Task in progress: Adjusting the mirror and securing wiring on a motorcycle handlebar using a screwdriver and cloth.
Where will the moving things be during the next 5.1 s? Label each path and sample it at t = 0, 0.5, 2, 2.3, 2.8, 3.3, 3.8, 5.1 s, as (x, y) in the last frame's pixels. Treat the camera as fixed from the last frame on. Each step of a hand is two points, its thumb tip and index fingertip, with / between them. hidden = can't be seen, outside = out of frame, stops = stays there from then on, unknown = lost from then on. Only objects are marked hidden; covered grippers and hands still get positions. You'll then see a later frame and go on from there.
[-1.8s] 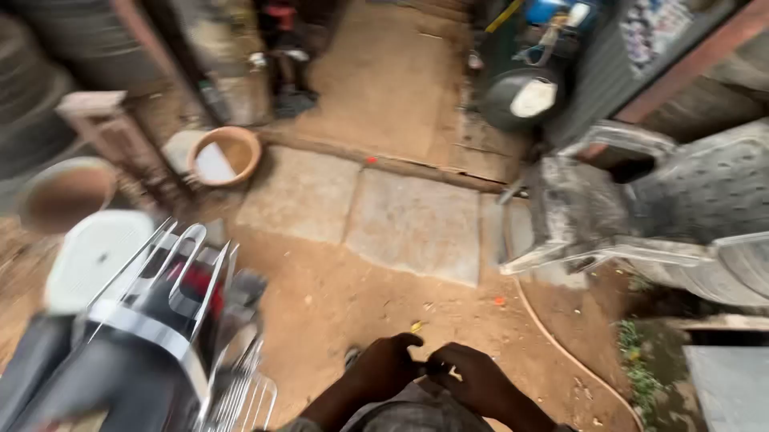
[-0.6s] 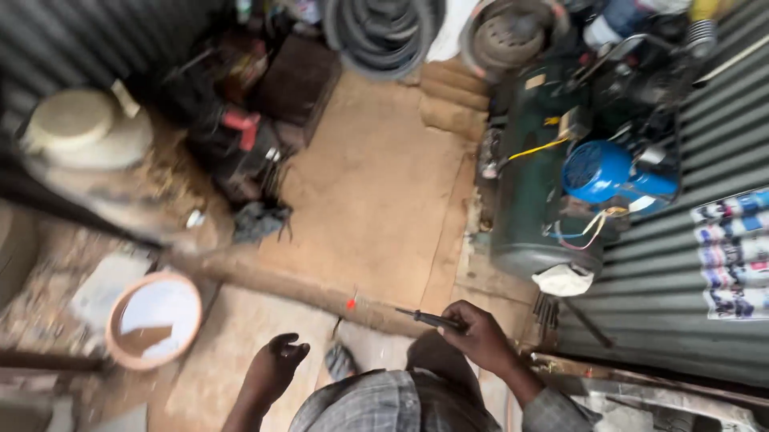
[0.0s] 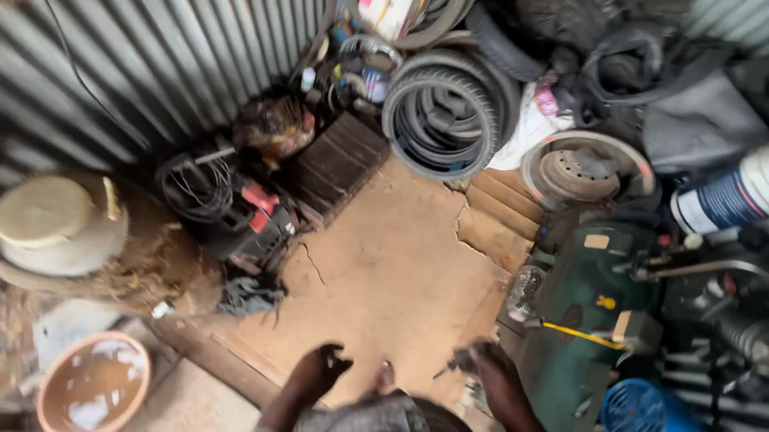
black-handled screwdriver: (454, 364) (460, 290) (418, 211) (408, 161) (392, 180) hidden hidden hidden
brown metal toolbox with hinged lid: (334, 168) (334, 168) (382, 153) (377, 128) (400, 130) (408, 131) (409, 126) (381, 128)
worn yellowish flat box: hidden hidden hidden (361, 183) (361, 183) (367, 188) (379, 182) (361, 163)
left hand: (349, 362)/(338, 348) (385, 307)/(378, 309) (361, 200)/(339, 195) (326, 147)/(312, 141) (328, 121)/(319, 123) (333, 121)/(318, 123) (337, 114)/(328, 116) (324, 120)/(314, 121)
right hand: (478, 351)/(469, 350) (451, 291)/(450, 288) (423, 187)/(419, 195) (412, 145)/(408, 151) (387, 185)/(390, 186) (381, 194)/(392, 193) (393, 191)/(393, 190) (345, 226)/(345, 214)

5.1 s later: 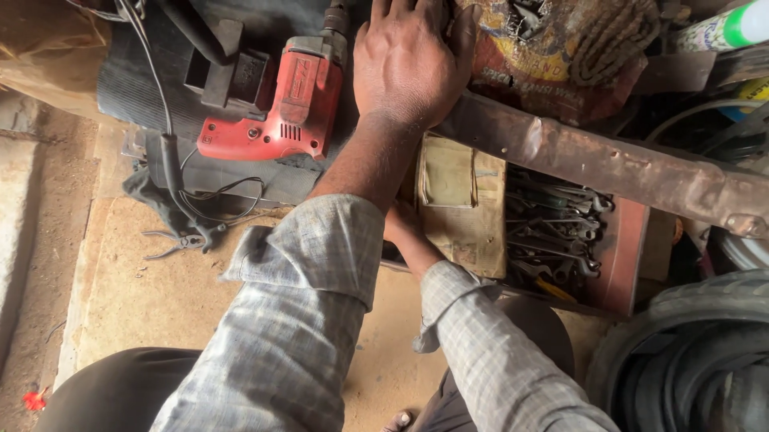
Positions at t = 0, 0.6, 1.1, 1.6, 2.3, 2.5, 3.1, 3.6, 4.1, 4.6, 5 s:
brown metal toolbox with hinged lid: (595, 162) (614, 160) (612, 159) (614, 155) (658, 189) (673, 192) (615, 218) (420, 221) stops
worn yellowish flat box: (463, 210) (463, 210) (463, 210) (463, 210) (465, 219) (448, 219) (444, 263) hidden hidden hidden hidden
blue-handled screwdriver: hidden hidden hidden (443, 187) (503, 205) (470, 207) (438, 326) (464, 359) (392, 343) (318, 327) (277, 325)
metal pliers: hidden hidden hidden hidden hidden hidden hidden (341, 335) (341, 335) (341, 335) (346, 245)
left hand: (469, 12)/outside (474, 9)/(445, 3) (474, 16)/(446, 9) (477, 15)/(449, 10) (498, 29)/(466, 32) (503, 37)/(472, 39) (452, 150)/(421, 132) (444, 431)/(437, 425) outside (274, 374)/(276, 376) (200, 368)/(209, 381)
right hand: (359, 215)/(374, 188) (374, 204)/(375, 215) (382, 213)/(387, 209) (428, 187)/(430, 185) (484, 213)/(494, 209) (460, 213)/(477, 206) (462, 359)/(449, 346) outside/(473, 408) outside (432, 357)/(427, 331) (354, 274)/(355, 266)

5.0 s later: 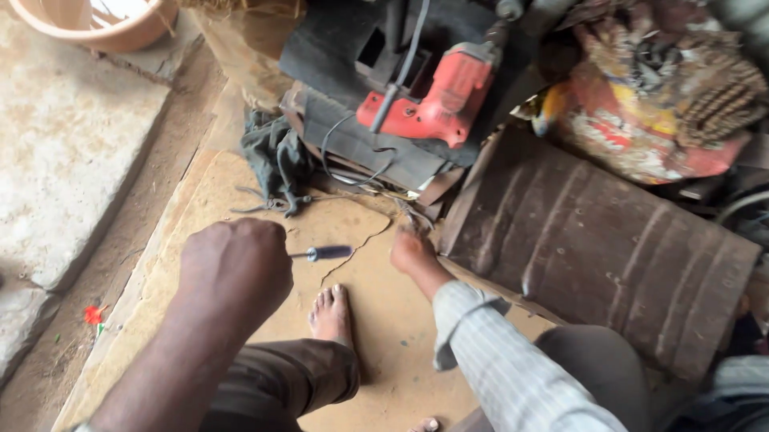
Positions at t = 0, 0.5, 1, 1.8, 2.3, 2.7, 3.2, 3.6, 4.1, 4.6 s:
blue-handled screwdriver: (317, 254) (340, 269) (358, 274) (388, 283) (383, 301) (398, 317) (550, 364) (550, 398) outside outside
metal pliers: (411, 220) (395, 220) (349, 266) (383, 315) (349, 255) (349, 255) hidden hidden hidden hidden
left hand: (265, 253)/(262, 270) (293, 259)/(288, 270) (323, 240)/(302, 229) (304, 229)/(303, 230) (295, 242)/(295, 245) (344, 239)/(331, 229) outside/(446, 417) outside outside unknown
right hand: (394, 250)/(397, 243) (405, 240)/(412, 221) (389, 278)/(387, 240) (418, 311)/(419, 296) (390, 301)/(379, 286) (397, 326)/(403, 308) (556, 359)/(574, 351) (549, 387)/(568, 382) outside outside

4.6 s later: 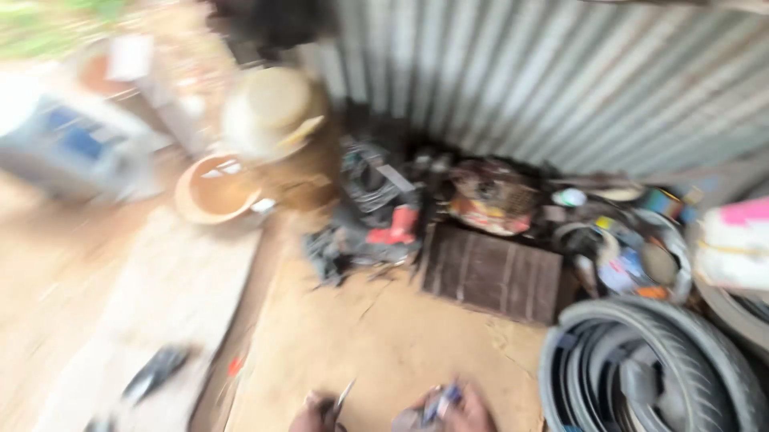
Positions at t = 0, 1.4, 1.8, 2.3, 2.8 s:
blue-handled screwdriver: (445, 400) (25, 389) outside outside outside
right hand: (443, 403)/(446, 384) (53, 343)/(41, 321) outside outside outside

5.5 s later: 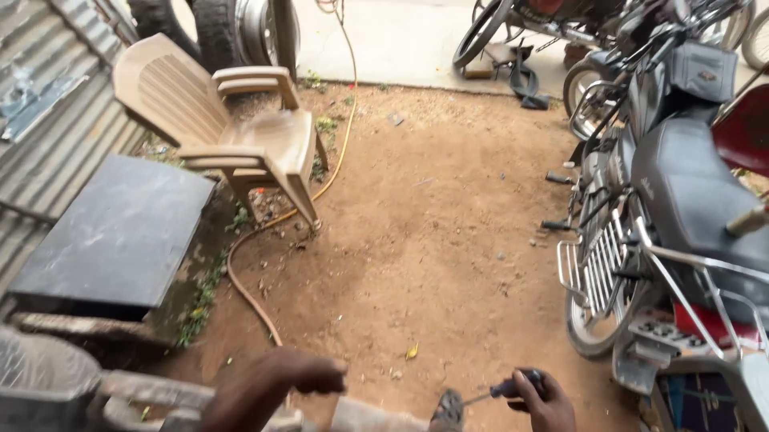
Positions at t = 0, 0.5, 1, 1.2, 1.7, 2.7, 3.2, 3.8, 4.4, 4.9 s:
blue-handled screwdriver: (500, 390) (445, 256) (456, 175) (495, 159) outside outside outside outside outside outside
left hand: (327, 387)/(341, 347) (411, 278)/(419, 269) (439, 194)/(442, 197) (470, 180)/(471, 182) (513, 105)/(511, 108) outside outside outside outside outside
right hand: (516, 374)/(514, 370) (465, 231)/(462, 231) (464, 149)/(466, 151) (518, 132)/(518, 129) outside outside outside outside outside outside

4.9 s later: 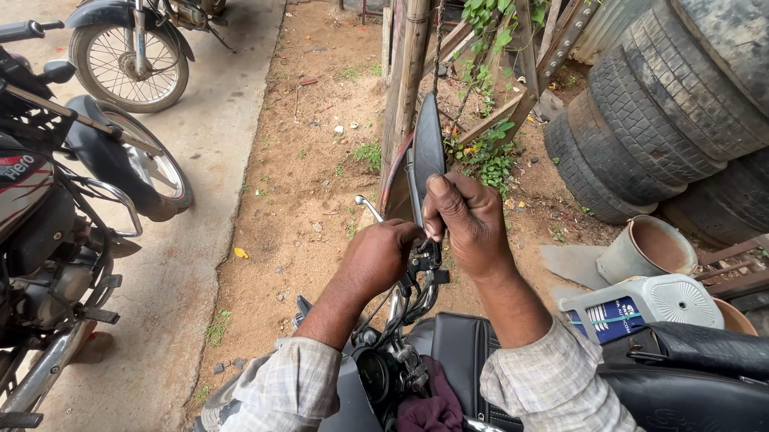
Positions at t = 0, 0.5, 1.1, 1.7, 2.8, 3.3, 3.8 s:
blue-handled screwdriver: (435, 240) (432, 224) (428, 201) (430, 217) hidden hidden (481, 247)
left hand: (409, 245)/(420, 236) (482, 234)/(479, 201) (464, 217)/(454, 151) (411, 185)/(412, 163) (420, 233)/(431, 242) (417, 231)/(428, 241) (408, 232)/(430, 239)
right hand: (436, 187)/(431, 212) (440, 179)/(422, 195) (462, 191)/(439, 198) (454, 191)/(438, 210) unknown

